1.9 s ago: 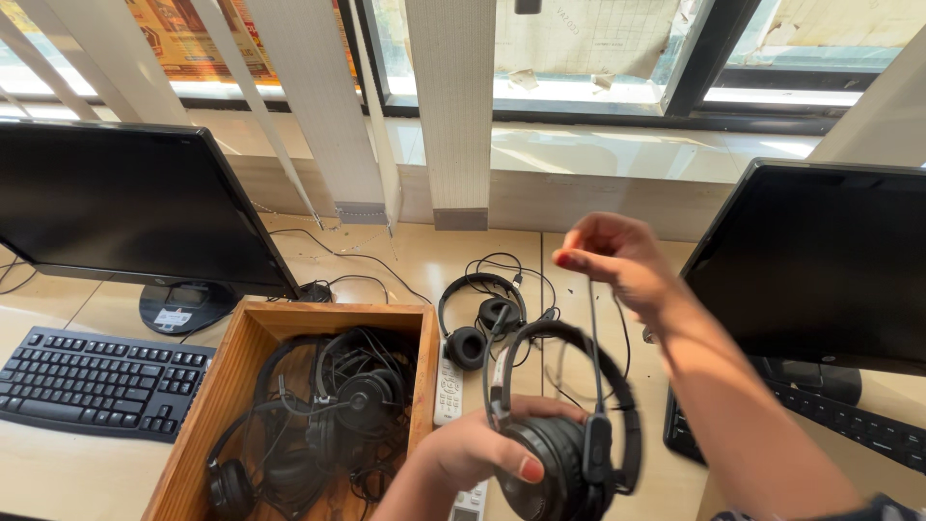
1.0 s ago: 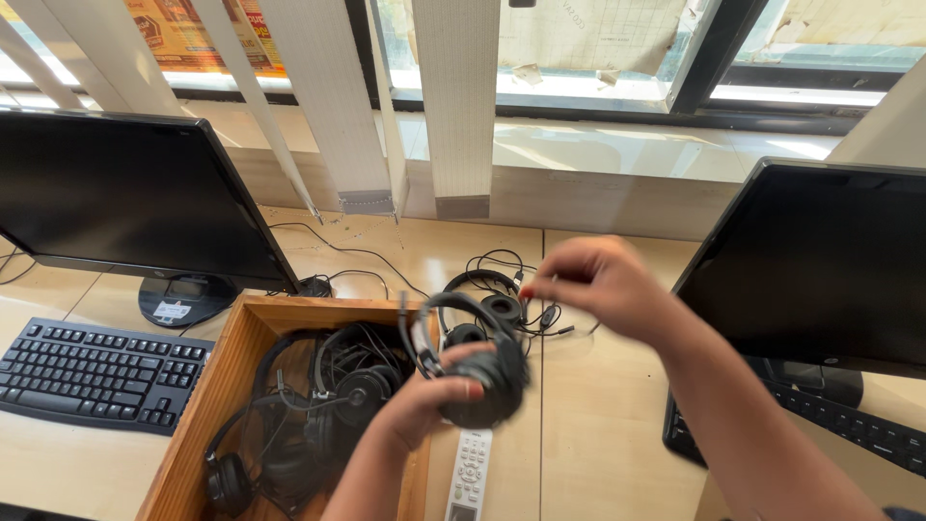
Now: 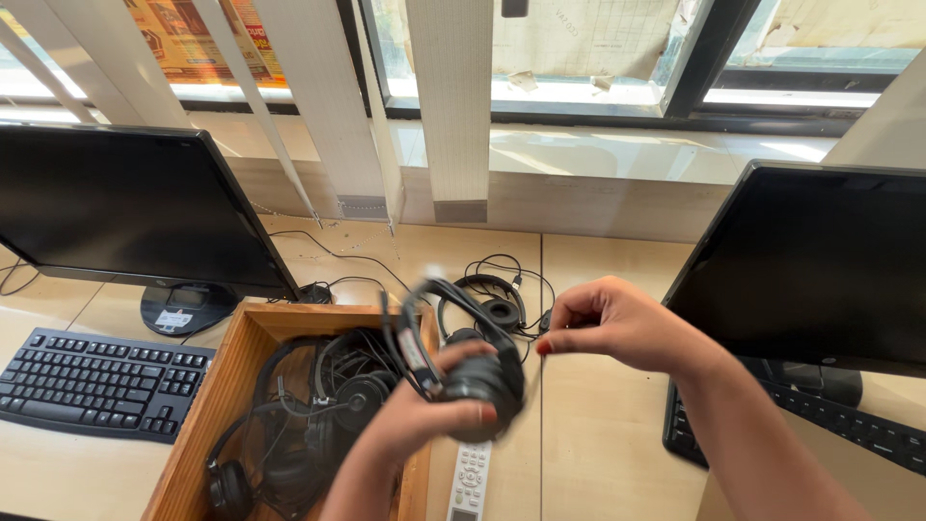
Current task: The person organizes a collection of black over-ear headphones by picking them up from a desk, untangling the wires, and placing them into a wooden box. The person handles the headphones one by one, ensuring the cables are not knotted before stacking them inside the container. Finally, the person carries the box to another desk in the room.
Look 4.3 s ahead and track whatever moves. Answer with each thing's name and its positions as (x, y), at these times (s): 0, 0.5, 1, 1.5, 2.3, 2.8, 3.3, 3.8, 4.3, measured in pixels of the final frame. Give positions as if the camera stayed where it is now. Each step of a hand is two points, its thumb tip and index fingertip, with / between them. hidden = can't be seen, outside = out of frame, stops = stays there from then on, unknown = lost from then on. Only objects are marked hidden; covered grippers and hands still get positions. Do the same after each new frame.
black over-ear headphones: (463, 369) (511, 426) (486, 413) (474, 418) (333, 445) (278, 410) (301, 415) (320, 415) (330, 400)
left hand: (484, 417)/(490, 353) (450, 438)/(528, 401) (444, 419)/(507, 392) (442, 427)/(498, 387) (327, 465)/(362, 406) (339, 425)/(318, 414) (339, 436)/(308, 400) (358, 353)/(319, 336) (357, 377)/(301, 342)
right hand: (546, 347)/(566, 349) (578, 307)/(566, 308) (530, 347)/(525, 348) (496, 363)/(492, 356) (396, 368)/(413, 359) (350, 397)/(332, 429) (400, 413)/(391, 422) (457, 384)/(450, 387) (500, 376)/(499, 360)

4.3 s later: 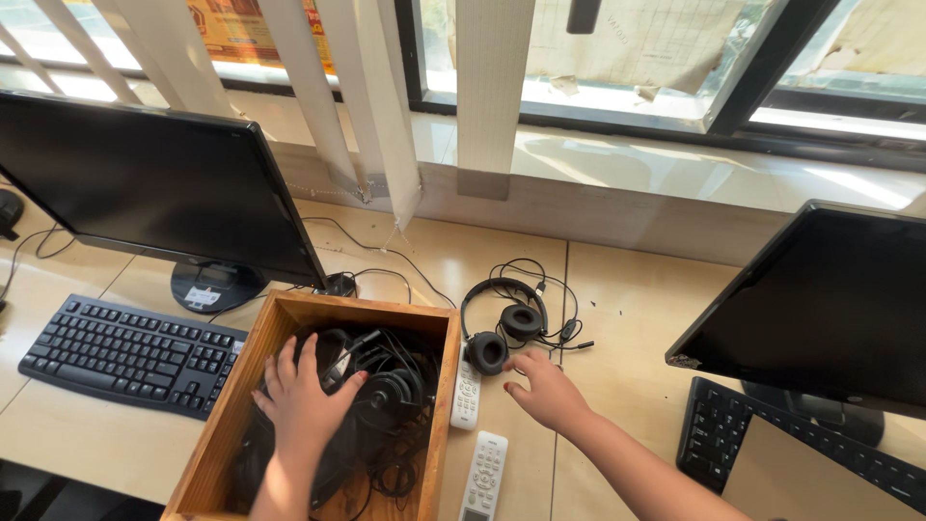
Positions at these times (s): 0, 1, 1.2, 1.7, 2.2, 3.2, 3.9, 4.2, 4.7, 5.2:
black over-ear headphones: (336, 398) (294, 397) (317, 394) (309, 397) stops
black over-ear headphones: (503, 321) (523, 321) (543, 294) (580, 297) (573, 351) (523, 336) (537, 362) (524, 331) (536, 301) (538, 285)
left hand: (364, 375)/(311, 335) (385, 401)/(345, 357) (415, 379)/(380, 334) (548, 309)/(511, 263) (578, 326)/(572, 311) (503, 276)/(503, 266) (524, 320)/(520, 304) (499, 281)/(502, 266) (486, 237)/(495, 236) (454, 263)/(477, 265)
right hand: (507, 388)/(507, 371) (532, 348)/(535, 312) (552, 335)/(557, 295) (584, 362)/(572, 304) (610, 332)/(607, 277) (544, 412)/(541, 405) (641, 338)/(694, 367) (620, 368)/(628, 341) (564, 334)/(559, 311) (592, 272)/(577, 257)

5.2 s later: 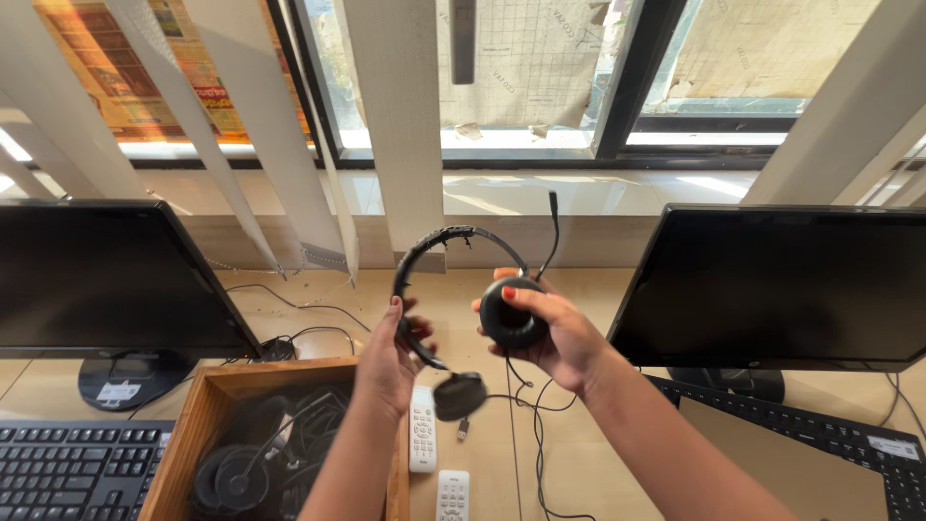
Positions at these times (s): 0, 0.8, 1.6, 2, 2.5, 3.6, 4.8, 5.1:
black over-ear headphones: (470, 311) (490, 349) (499, 363) (456, 358) (450, 339) (451, 343) (472, 402) (475, 380)
left hand: (392, 305)/(414, 304) (468, 375)/(509, 375) (456, 374)/(489, 385) (430, 358)/(442, 356) (438, 364)/(446, 349) (472, 360)/(483, 358) (447, 423)/(443, 366) (447, 400)/(443, 345)
right hand: (513, 291)/(500, 280) (510, 275)/(500, 280) (516, 308)/(513, 300) (508, 394)/(479, 353) (473, 377)/(477, 338) (493, 360)/(482, 355) (535, 344)/(538, 346) (508, 347)/(498, 350)

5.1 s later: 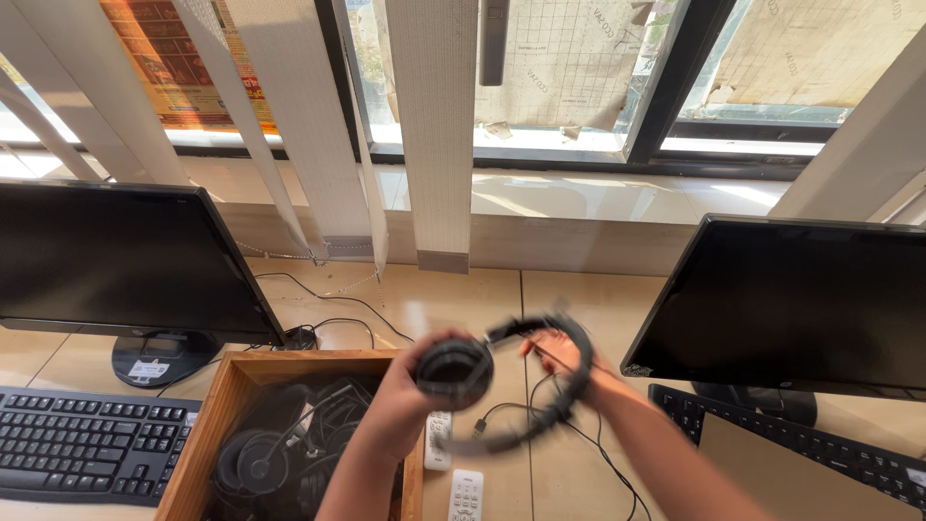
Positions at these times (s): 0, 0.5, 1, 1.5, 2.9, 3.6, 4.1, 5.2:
black over-ear headphones: (495, 379) (454, 339) (477, 395) (471, 316) (437, 335) (460, 316) (420, 354) (317, 484)
left hand: (467, 398)/(465, 342) (446, 353)/(415, 322) (461, 407)/(451, 354) (451, 349)/(434, 305) (432, 355)/(409, 319) (444, 358)/(422, 306) (413, 374)/(381, 341) outside/(307, 474)
right hand: (529, 347)/(519, 350) (486, 479)/(472, 464) (543, 325)/(544, 325) (506, 378)/(495, 395) (508, 403)/(510, 405) (506, 407)/(506, 416) (481, 421)/(482, 419) (387, 472)/(386, 466)

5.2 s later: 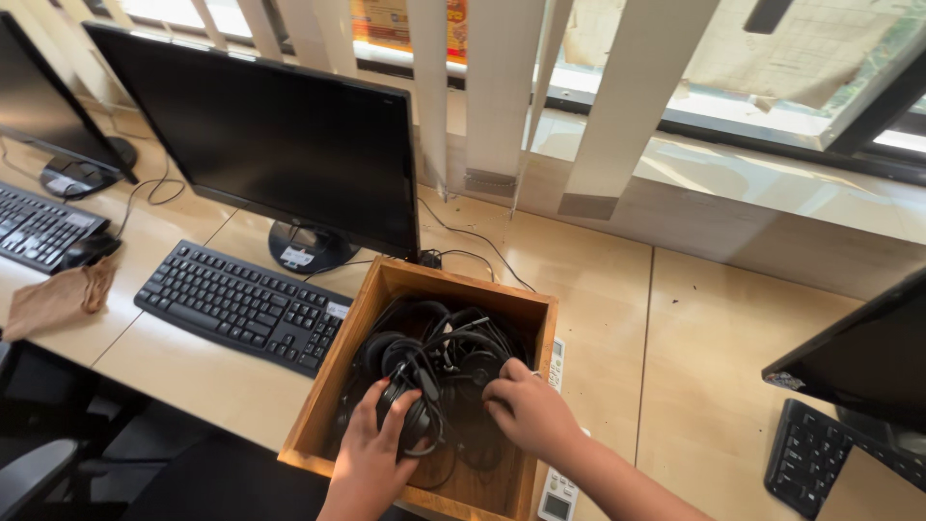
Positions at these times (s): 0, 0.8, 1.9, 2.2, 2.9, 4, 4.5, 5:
black over-ear headphones: (398, 344) (398, 344) (415, 374) (419, 398) (440, 438) (420, 470) (409, 511) outside
black over-ear headphones: (427, 398) (433, 397) (451, 444) (463, 467) (496, 494) outside outside outside
open wooden box: (431, 391) (423, 383) (443, 417) (460, 446) (500, 491) outside outside outside
left hand: (422, 449)/(418, 387) (340, 391)/(331, 363) (335, 435)/(323, 389) (339, 475)/(325, 423) outside/(346, 473) outside/(334, 500) outside outside
right hand: (490, 408)/(489, 402) (505, 419)/(487, 391) (534, 435)/(553, 376) (548, 447)/(559, 381) (581, 449)/(578, 398) (572, 485)/(573, 429) outside/(573, 457) (456, 480)/(437, 439)

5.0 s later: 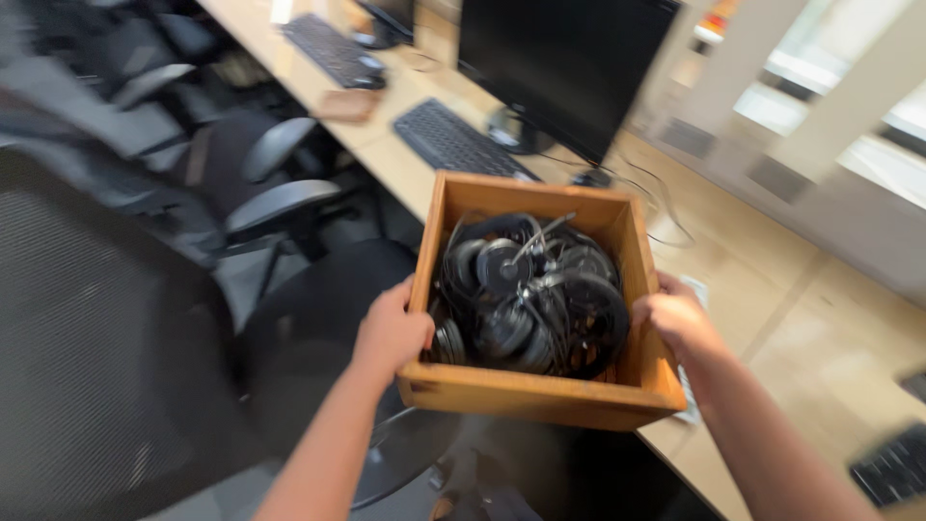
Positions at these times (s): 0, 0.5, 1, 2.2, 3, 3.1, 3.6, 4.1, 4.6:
black over-ear headphones: (499, 260) (37, 187) outside outside outside outside outside outside outside
black over-ear headphones: (547, 324) (208, 238) outside outside outside outside outside outside outside
open wooden box: (538, 304) (176, 244) outside outside outside outside outside outside outside
left hand: (424, 333)/(426, 273) outside outside outside outside outside outside outside outside
right hand: (633, 306)/(625, 281) (346, 159)/(320, 123) outside outside outside outside outside outside outside

